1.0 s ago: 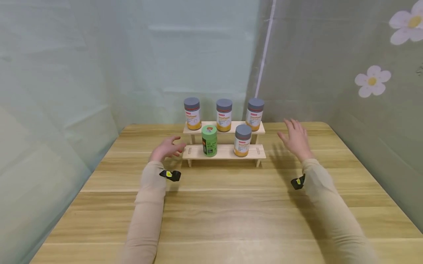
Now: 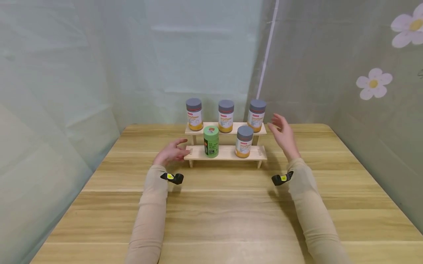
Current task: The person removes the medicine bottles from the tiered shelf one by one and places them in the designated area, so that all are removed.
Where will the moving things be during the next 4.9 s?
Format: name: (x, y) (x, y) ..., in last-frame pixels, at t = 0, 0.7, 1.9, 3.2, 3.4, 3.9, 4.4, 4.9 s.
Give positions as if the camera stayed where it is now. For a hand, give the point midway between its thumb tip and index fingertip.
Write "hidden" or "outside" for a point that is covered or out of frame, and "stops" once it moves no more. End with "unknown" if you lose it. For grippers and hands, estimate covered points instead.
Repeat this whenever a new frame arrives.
gray-capped medicine bottle with white and orange label: (256, 116) (256, 116) (256, 116) (270, 114) (274, 114) (280, 117) (279, 124) (278, 131)
right hand: (265, 119) (255, 109) (250, 109) (265, 107) (269, 106) (275, 110) (274, 117) (274, 123)

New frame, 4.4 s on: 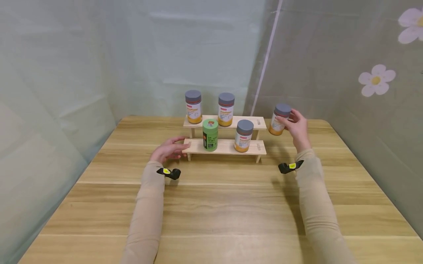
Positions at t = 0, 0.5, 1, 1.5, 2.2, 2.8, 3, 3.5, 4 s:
gray-capped medicine bottle with white and orange label: (280, 120) (278, 126) (276, 130) (276, 133) stops
right hand: (275, 112) (274, 118) (272, 123) (273, 126) (274, 127) (274, 125) (275, 122) (274, 118) (271, 114)

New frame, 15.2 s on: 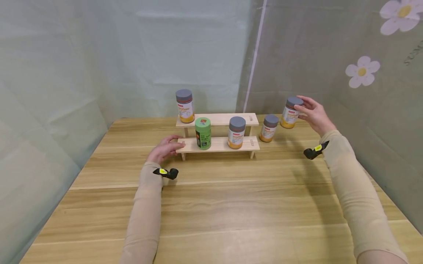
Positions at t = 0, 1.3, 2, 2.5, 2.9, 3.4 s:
gray-capped medicine bottle with white and orange label: (291, 113) (288, 128) stops
right hand: (289, 101) (285, 118) (285, 119) (288, 117) (289, 108) (271, 97)

